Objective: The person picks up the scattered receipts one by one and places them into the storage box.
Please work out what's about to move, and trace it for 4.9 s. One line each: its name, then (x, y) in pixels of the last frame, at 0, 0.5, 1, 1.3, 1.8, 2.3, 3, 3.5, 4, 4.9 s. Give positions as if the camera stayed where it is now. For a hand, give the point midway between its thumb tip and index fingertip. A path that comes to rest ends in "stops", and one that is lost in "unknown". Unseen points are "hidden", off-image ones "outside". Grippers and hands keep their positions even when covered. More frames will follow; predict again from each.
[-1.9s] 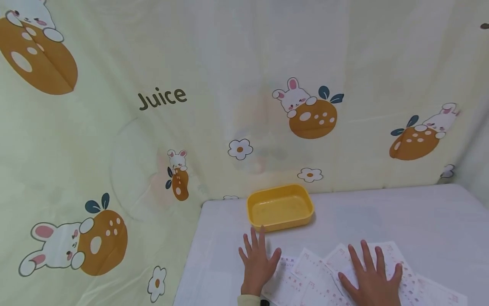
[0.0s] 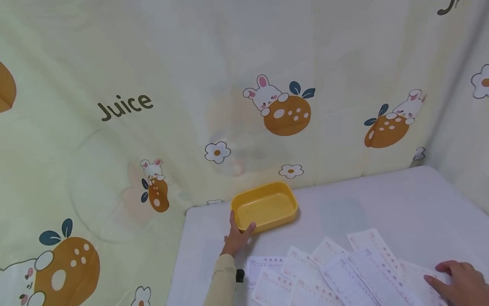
white receipt with red print: (419, 284) outside (427, 301) (436, 298) (467, 299) (462, 277) (367, 222) (316, 207) (278, 196) (262, 186)

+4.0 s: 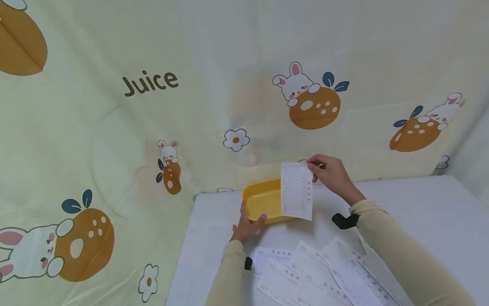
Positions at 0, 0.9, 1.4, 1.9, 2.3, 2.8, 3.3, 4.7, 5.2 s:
white receipt with red print: (296, 191) (278, 180) (277, 188) (272, 201) stops
right hand: (314, 166) (306, 181) (302, 189) (304, 194) (316, 196) (346, 211) (406, 240) outside outside

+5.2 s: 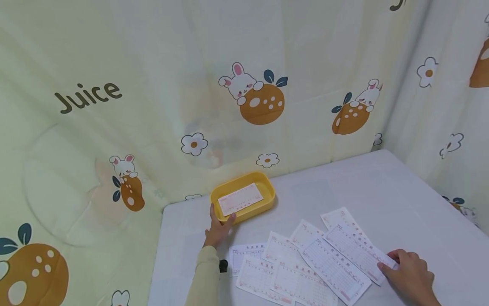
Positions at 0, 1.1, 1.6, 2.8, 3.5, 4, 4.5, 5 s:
white receipt with purple print: (361, 252) (363, 252) (358, 246) (305, 212) (269, 193) (255, 183) (240, 181) (236, 177)
right hand: (390, 262) (398, 254) (393, 246) (334, 205) (296, 182) (282, 172) (266, 171) (262, 166)

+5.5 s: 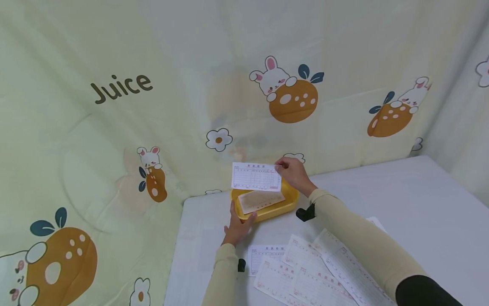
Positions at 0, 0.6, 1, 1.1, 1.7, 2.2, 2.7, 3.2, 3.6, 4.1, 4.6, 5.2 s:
white receipt with purple print: (256, 177) (257, 178) (258, 182) (259, 185) (264, 201) stops
white receipt with purple print: (359, 278) (359, 278) (359, 278) (359, 278) (359, 278) (359, 278) (359, 278) (359, 278) (359, 278) (359, 278) (365, 286) (365, 286)
right hand: (282, 166) (282, 167) (282, 171) (282, 172) (286, 169) (297, 176) (320, 192) (351, 222) (380, 248) (397, 293) (401, 295) (406, 293)

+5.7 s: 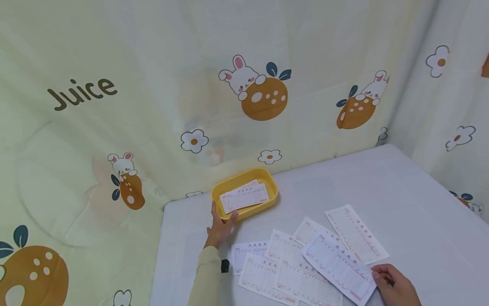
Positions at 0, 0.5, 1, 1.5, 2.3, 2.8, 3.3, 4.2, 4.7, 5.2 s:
white receipt with purple print: (334, 260) (329, 251) (310, 233) (285, 216) (254, 194) (240, 184) (235, 163) (237, 176) (243, 198) (243, 198)

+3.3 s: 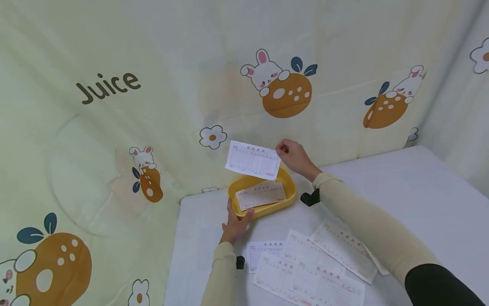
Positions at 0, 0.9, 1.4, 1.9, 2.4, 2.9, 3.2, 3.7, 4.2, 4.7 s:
white receipt with purple print: (253, 161) (254, 174) (260, 197) stops
white receipt with red print: (391, 242) (391, 242) (391, 242) (391, 242) (391, 242) (391, 242) (391, 242) (391, 242) (408, 258) (415, 263)
right hand: (284, 152) (281, 163) (279, 170) (288, 172) (324, 179) (375, 203) (400, 224) (409, 253) (410, 259) (419, 257)

